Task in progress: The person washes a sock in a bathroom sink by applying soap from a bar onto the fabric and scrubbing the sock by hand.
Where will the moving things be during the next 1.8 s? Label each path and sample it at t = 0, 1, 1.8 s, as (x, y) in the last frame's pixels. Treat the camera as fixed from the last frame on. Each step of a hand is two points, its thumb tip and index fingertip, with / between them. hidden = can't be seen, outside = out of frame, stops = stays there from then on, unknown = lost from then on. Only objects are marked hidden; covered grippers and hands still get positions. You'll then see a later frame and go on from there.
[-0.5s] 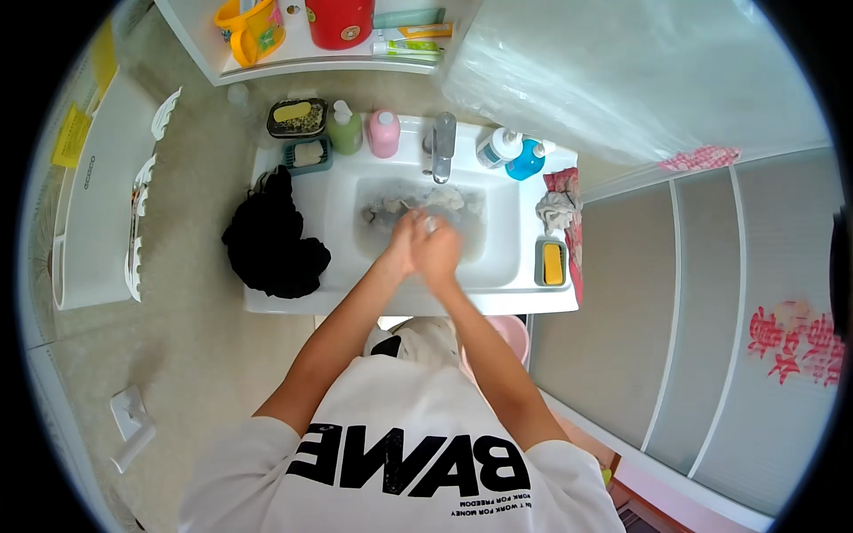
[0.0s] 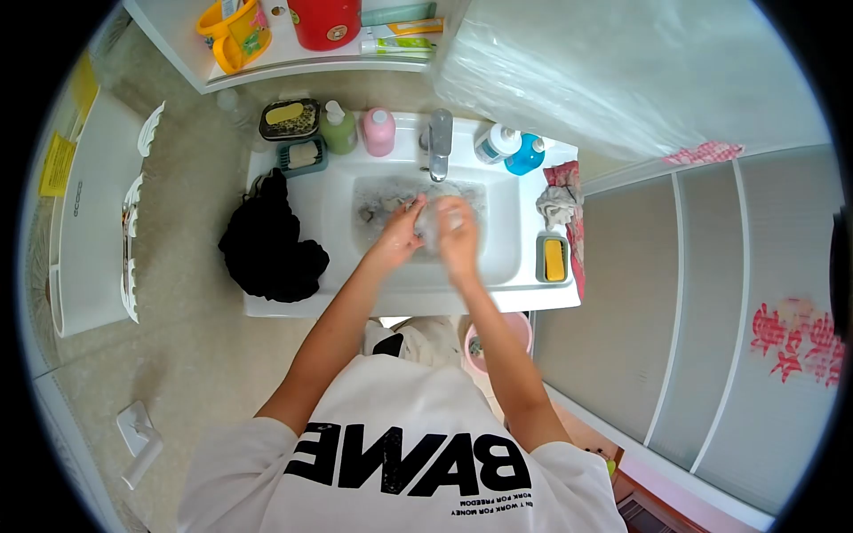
left hand: (420, 198)/(431, 200) (430, 206)/(444, 213) (433, 202)/(444, 210)

